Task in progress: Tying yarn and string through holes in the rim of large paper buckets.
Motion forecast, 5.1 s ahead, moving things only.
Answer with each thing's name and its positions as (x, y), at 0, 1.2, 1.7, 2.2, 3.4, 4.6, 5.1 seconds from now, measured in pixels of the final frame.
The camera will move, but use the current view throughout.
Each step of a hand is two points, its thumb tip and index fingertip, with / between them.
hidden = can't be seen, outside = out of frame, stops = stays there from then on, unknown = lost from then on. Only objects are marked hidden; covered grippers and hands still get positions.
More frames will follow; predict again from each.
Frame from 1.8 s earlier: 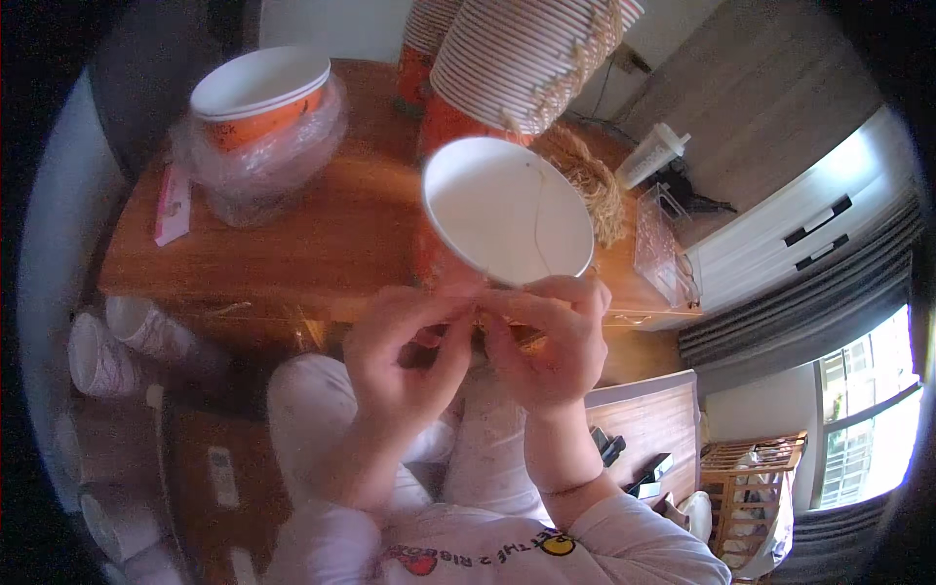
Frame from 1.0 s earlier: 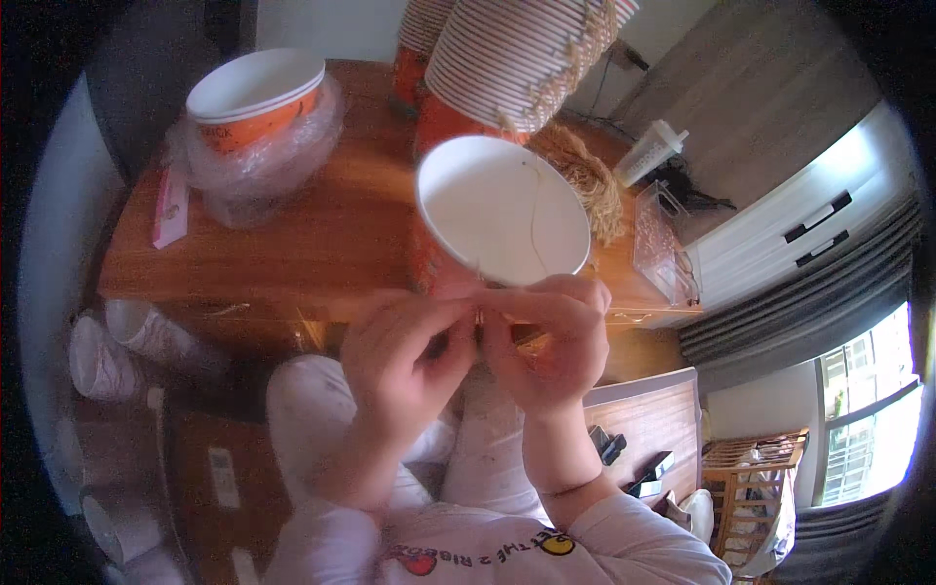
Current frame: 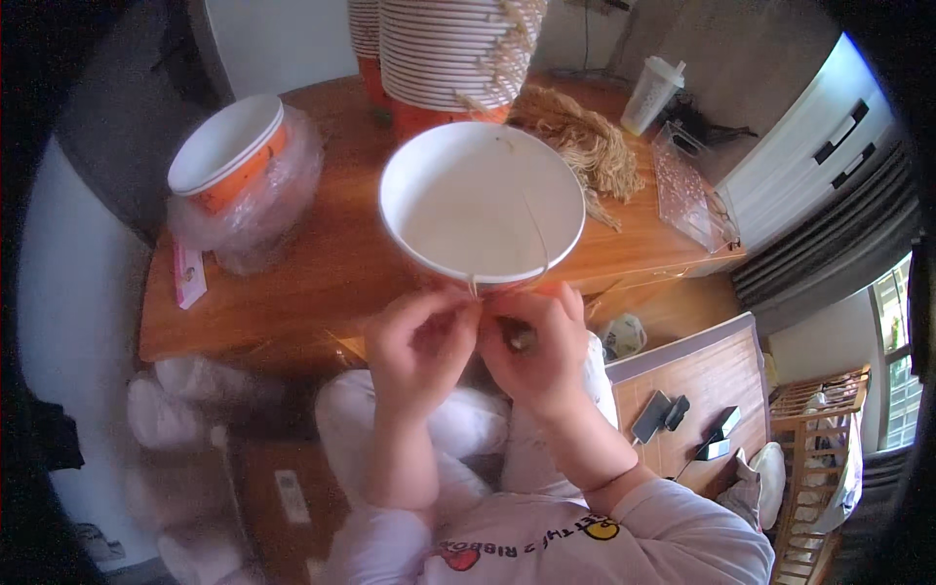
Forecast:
orange paper bucket: (481, 209) (478, 215) (499, 215) (521, 371) outside outside outside
piece of jute twine: (540, 238) (527, 280) (534, 293) (559, 284) outside hidden hidden
left hand: (469, 313)/(462, 300) (454, 307)/(449, 301) (426, 294)/(410, 233) (450, 492)/(465, 479) outside (225, 157)/(220, 148) (209, 177)/(204, 173)
right hand: (493, 321)/(502, 303) (505, 355)/(516, 339) (522, 366)/(538, 358) (580, 333)/(554, 293) (584, 290)/(574, 295) (576, 290)/(570, 297) (572, 291)/(567, 295)

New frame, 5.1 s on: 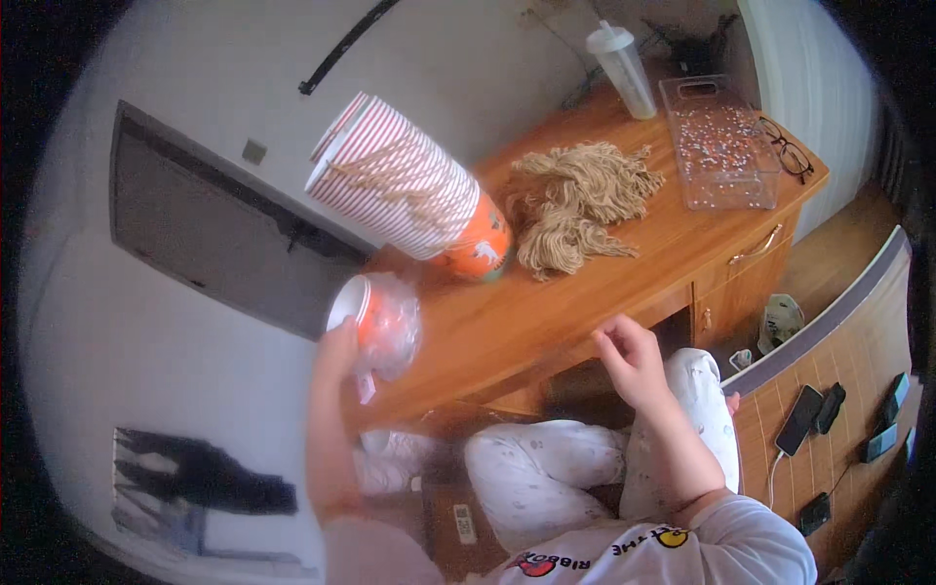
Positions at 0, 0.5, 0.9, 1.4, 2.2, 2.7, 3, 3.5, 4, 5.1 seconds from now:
orange paper bucket: (352, 307) (344, 304) (330, 299) (295, 314) (474, 335) (468, 328) stops
piece of jute twine: hidden hidden hidden hidden hidden (602, 334) (589, 366) (561, 424) (528, 419) (532, 408)
left hand: (352, 329)/(350, 326) (336, 323)/(336, 311) (324, 321)/(323, 308) (288, 355)/(282, 341) (486, 375)/(484, 362) (591, 474)/(597, 418) (575, 525)/(641, 445) (563, 443)/(580, 432) (517, 413)/(536, 416) (538, 420)/(551, 424)
right hand: (596, 337)/(600, 340) (609, 309)/(613, 302) (621, 276)/(624, 268) (612, 204)/(607, 192) (622, 208)/(626, 205) (644, 482)/(656, 475) (632, 531)/(607, 517) (578, 450)/(542, 434) (541, 429)/(512, 413) (541, 419)/(501, 409)

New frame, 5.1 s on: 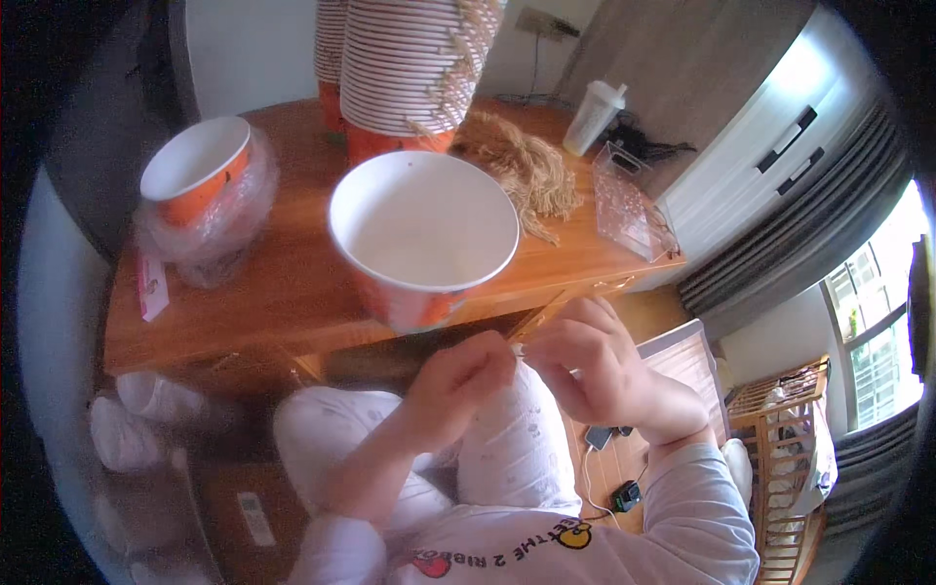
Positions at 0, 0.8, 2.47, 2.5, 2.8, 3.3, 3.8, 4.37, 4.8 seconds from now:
piece of jute twine: (519, 352) (499, 341) (461, 315) (455, 317) (459, 309) (453, 319) (453, 322) (454, 310) (450, 309)
left hand: (508, 370)/(512, 377) (491, 360)/(496, 356) (446, 320)/(435, 311) (444, 319)/(432, 311) (447, 324)/(456, 313) (445, 321)/(447, 310) (443, 321)/(440, 312) (446, 318)/(445, 308) (455, 331)/(452, 314)
right hand: (534, 364)/(532, 343) (506, 339)/(510, 321) (481, 311)/(466, 282) (477, 318)/(472, 290) (477, 391)/(470, 376) (450, 358)/(454, 336) (458, 375)/(457, 362) (464, 341)/(474, 323) (462, 339)/(472, 319)

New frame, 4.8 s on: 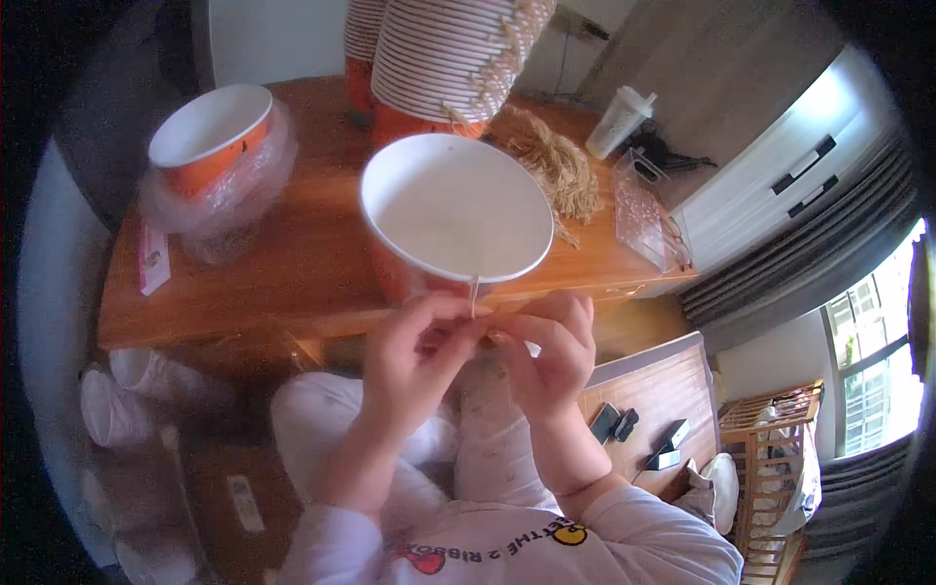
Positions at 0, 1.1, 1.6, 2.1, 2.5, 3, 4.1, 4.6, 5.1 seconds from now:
piece of jute twine: (475, 304) (455, 294) (462, 298) (466, 293) (470, 294) stops
left hand: (479, 328)/(477, 310) (448, 317)/(444, 306) (452, 319)/(447, 305) (448, 317)/(446, 312) (451, 321)/(449, 315) (453, 321)/(447, 314) (467, 319)/(471, 308) (460, 307)/(463, 301) (466, 325)/(469, 322)
right hand: (485, 336)/(500, 317) (464, 307)/(491, 264) (482, 303)/(510, 265) (475, 309)/(477, 283) (475, 314)/(472, 289) (477, 311)/(483, 293) (478, 318)/(510, 300) (479, 330)/(503, 309) (456, 359)/(457, 361)

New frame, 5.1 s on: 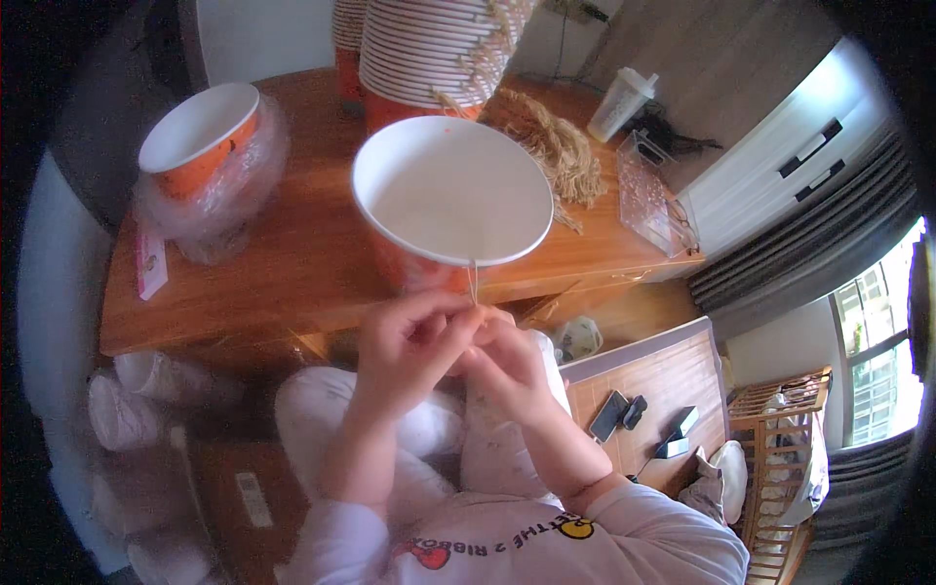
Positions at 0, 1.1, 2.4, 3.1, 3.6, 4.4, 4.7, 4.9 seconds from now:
orange paper bucket: (450, 205) (490, 302) (481, 234) (481, 234) (481, 234) (484, 226) stops
piece of jute twine: (474, 288) (620, 332) (551, 357) (574, 236) (578, 239) (577, 229) stops
left hand: (465, 317)/(468, 315) (335, 245)/(432, 214) (514, 344)/(553, 325) (522, 360)/(515, 358) (531, 394)/(536, 385) (483, 321)/(481, 323) stops
right hand: (456, 353)/(457, 354) (646, 341)/(629, 339) (634, 317)/(611, 330) (503, 375)/(536, 343) (557, 398)/(578, 333) (538, 369)/(573, 349) (521, 326)/(507, 287) (512, 325)/(496, 284)

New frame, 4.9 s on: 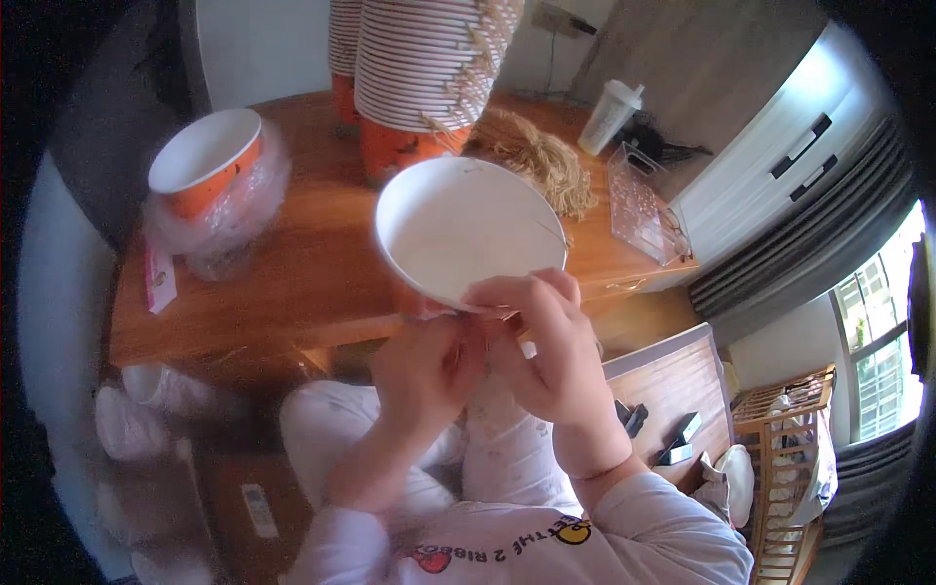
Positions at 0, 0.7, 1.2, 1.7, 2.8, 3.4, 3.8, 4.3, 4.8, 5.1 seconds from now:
piece of jute twine: (559, 237) (557, 236) (558, 243) (557, 247) (531, 228) (519, 221) stops
left hand: (478, 330)/(467, 331) (461, 330)/(458, 323) (460, 327)/(455, 323) (472, 332)/(464, 322) (453, 328)/(447, 316) (447, 323)/(441, 317) (448, 322)/(440, 310) (448, 326)/(443, 320) (452, 330)/(448, 321) (454, 331)/(450, 324)
right hand: (500, 333)/(482, 295) (481, 362)/(489, 339) (482, 365)/(492, 354) (487, 354)/(498, 337) (474, 330)/(469, 303) (468, 323)/(473, 302) (475, 324)/(479, 304) (474, 323)/(486, 313) (477, 329)/(489, 324) (478, 332)/(490, 325)

